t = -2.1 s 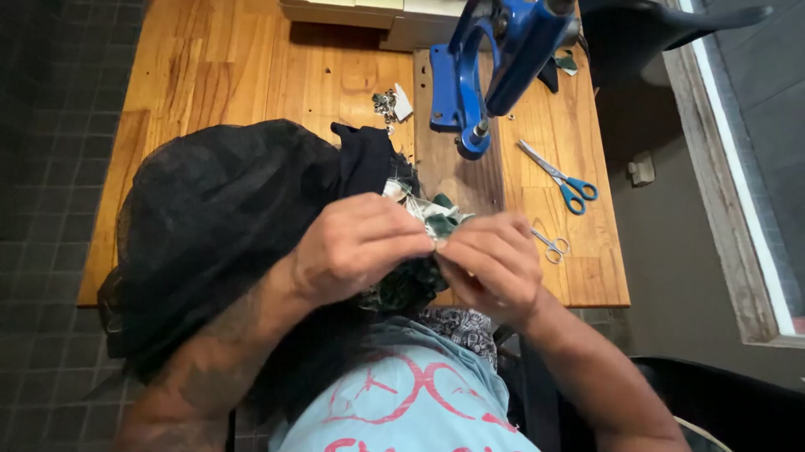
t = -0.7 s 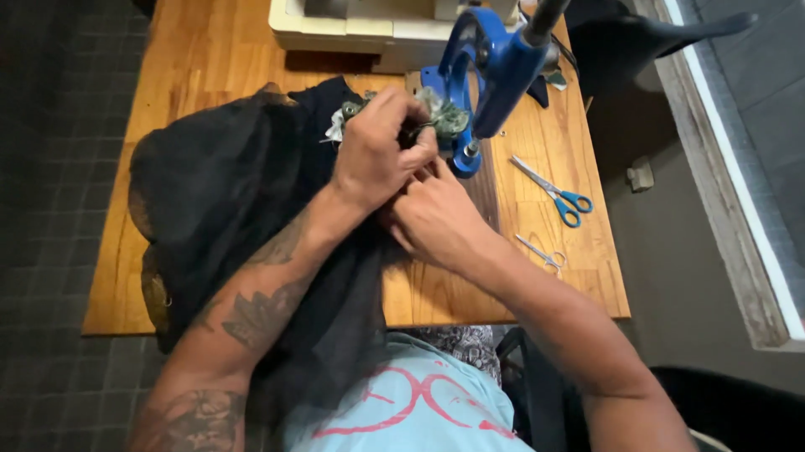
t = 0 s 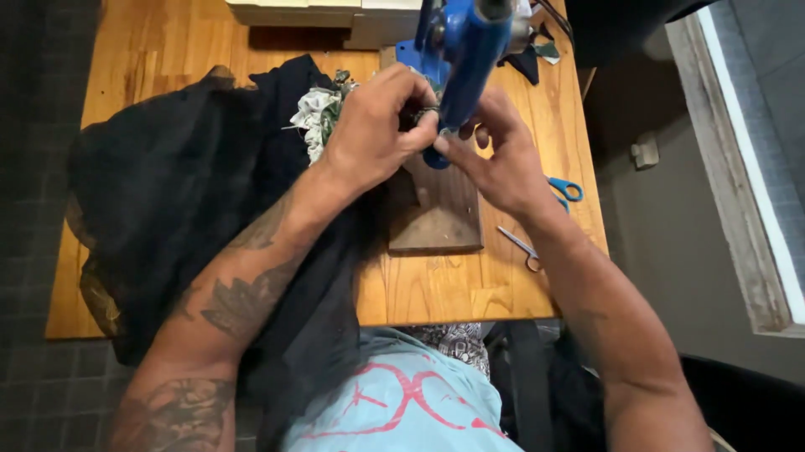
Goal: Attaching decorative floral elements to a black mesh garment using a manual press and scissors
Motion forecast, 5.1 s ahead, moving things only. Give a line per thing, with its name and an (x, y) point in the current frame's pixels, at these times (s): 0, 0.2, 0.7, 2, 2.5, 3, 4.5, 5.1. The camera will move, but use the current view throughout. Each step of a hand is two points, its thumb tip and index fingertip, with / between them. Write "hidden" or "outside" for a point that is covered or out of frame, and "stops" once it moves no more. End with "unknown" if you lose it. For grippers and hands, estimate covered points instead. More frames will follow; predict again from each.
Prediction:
left hand: (429, 112)/(424, 107) (434, 115)/(428, 109) (442, 127)/(437, 126) (442, 146)/(439, 150) (438, 142)/(447, 131) (436, 146)/(444, 128) (443, 146)/(440, 137) (446, 141)/(448, 138)
right hand: (438, 137)/(444, 105) (439, 140)/(437, 116) (461, 127)/(455, 118) (455, 132)/(458, 135) (457, 129)/(465, 145) (453, 137)/(465, 131) (460, 134)/(461, 136) (451, 136)/(463, 133)

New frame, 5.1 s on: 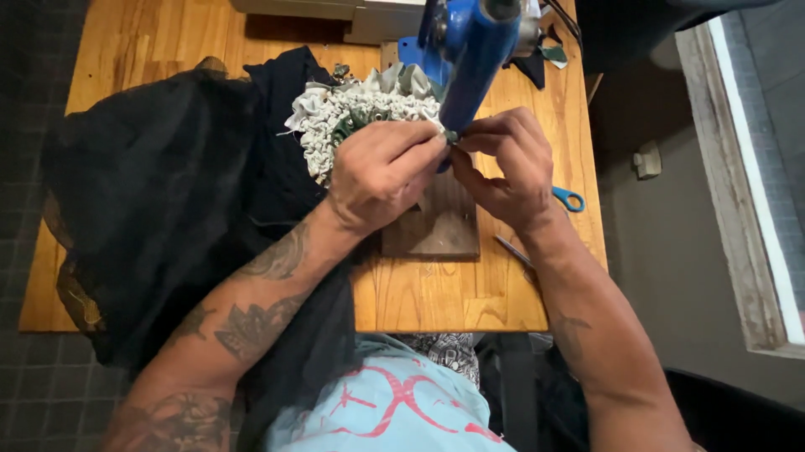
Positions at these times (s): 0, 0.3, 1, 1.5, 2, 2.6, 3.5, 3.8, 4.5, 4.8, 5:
black mesh garment with green and white ruffled trim: (220, 195) (218, 189) (217, 191) (218, 193) (214, 194) (219, 192) (216, 190) (213, 184) (209, 179) (203, 177) (198, 181)
left hand: (442, 148)/(445, 144) (432, 154)/(441, 141) (432, 145)/(437, 145) (433, 141)/(433, 144) (427, 150)/(438, 143) (428, 151)/(438, 139) (438, 141)/(430, 140) (438, 146)/(448, 108) (438, 137)/(445, 126) stops
right hand: (448, 142)/(461, 139) (458, 141)/(449, 141) (453, 143)/(451, 143) (461, 136)/(450, 135) (458, 136)/(457, 135) (449, 130)/(452, 136) (452, 138)/(453, 137) (454, 141)/(452, 133) (450, 138)/(444, 130) (468, 157)/(473, 156) (511, 217)/(525, 212)

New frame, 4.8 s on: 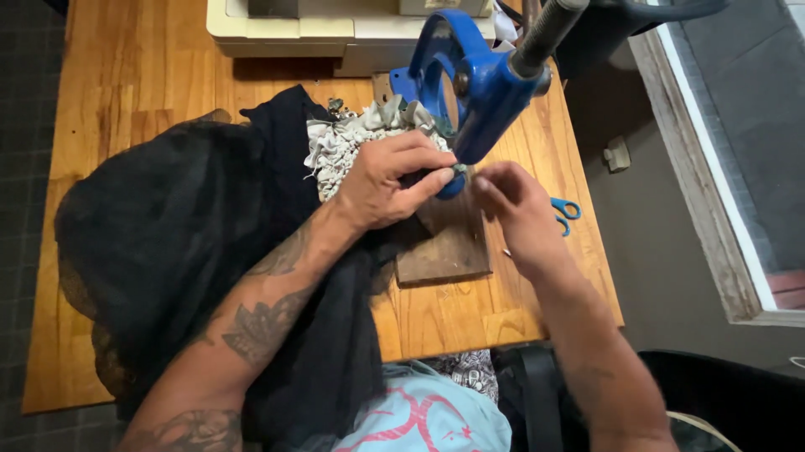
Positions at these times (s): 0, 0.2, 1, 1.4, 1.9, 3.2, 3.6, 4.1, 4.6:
black mesh garment with green and white ruffled trim: (229, 236) (226, 241) (225, 248) (220, 240) (215, 240) (215, 239) (211, 235) stops
small silver scissors: (508, 254) (508, 254) (521, 309) (522, 310) (523, 308) (495, 220) (486, 196) (490, 182) (472, 199)
right hand: (476, 183)/(478, 180) (521, 234)/(534, 228) (550, 341)/(526, 316) (553, 348)/(523, 318) (542, 341)/(526, 316) (504, 230)/(478, 209) (497, 199)/(468, 179) (510, 172)/(469, 173) (465, 217)/(460, 183)

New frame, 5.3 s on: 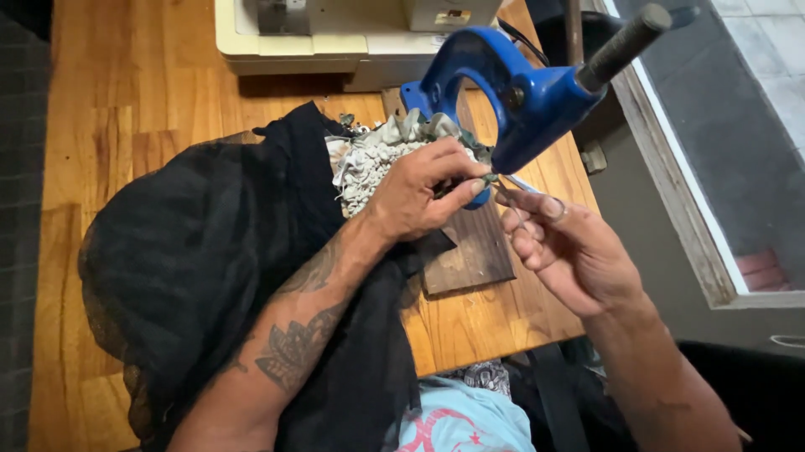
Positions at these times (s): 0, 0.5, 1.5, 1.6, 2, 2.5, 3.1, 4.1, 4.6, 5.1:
small silver scissors: (513, 197) (515, 196) (514, 186) (503, 196) (514, 191) (515, 203) (517, 196) (493, 209) (488, 210) (494, 219)
right hand: (546, 202)/(520, 209) (546, 197)/(503, 190) (538, 181)/(502, 191) (523, 194)/(493, 198) (543, 190)/(505, 192) (541, 206)/(504, 198) (543, 200)/(503, 201) (496, 235)/(489, 205) (487, 238)/(481, 222) (499, 245)/(481, 229)

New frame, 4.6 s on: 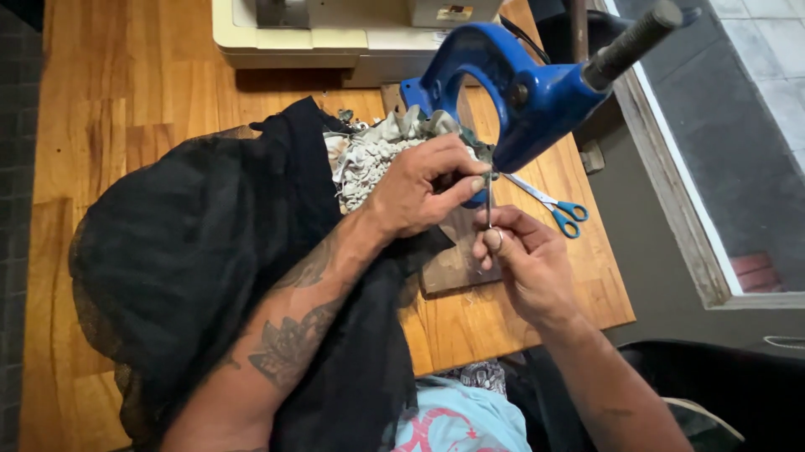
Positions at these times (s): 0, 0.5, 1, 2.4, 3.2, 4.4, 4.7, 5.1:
small silver scissors: (488, 210) (494, 219) (502, 214) (481, 213) (486, 212) (524, 257) (536, 273) (536, 273)
right hand: (486, 238)/(481, 222) (499, 245)/(480, 228) (520, 228)/(487, 222) (473, 226)/(473, 211) (487, 228)/(475, 212) (537, 295)/(521, 279) (506, 195)/(512, 183) (501, 182)/(495, 179)

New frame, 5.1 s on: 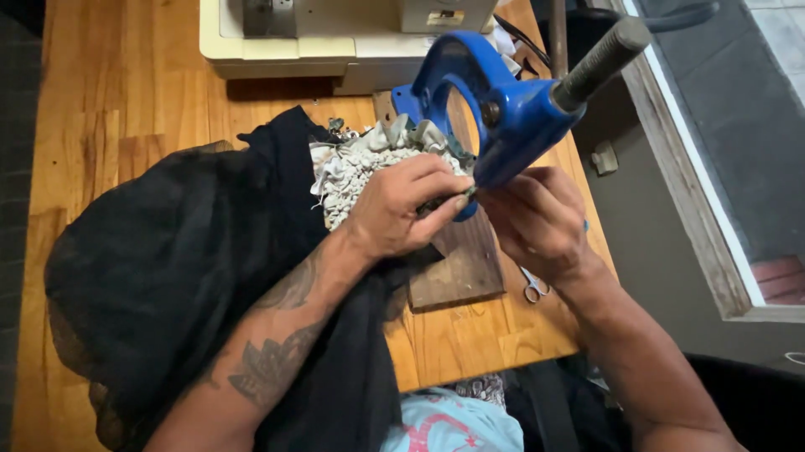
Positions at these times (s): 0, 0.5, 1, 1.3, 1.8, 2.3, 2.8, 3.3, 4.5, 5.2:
black mesh garment with green and white ruffled trim: (226, 264) (230, 269) (236, 271) (238, 271) (242, 272) (244, 270) (247, 274) (243, 285) (236, 283) (230, 276)
small silver scissors: (531, 282) (531, 282) (531, 282) (531, 282) (531, 282) (531, 282) (531, 282) (531, 282) (513, 338) (529, 322)
right hand: (485, 195)/(480, 191) (487, 196)/(481, 190) (488, 194)/(478, 197) (486, 197)/(482, 196) (492, 193)/(481, 193) (492, 197)/(480, 195) (491, 200)/(482, 197) (493, 204)/(488, 197) (523, 384)/(525, 370) (565, 355)/(560, 357)

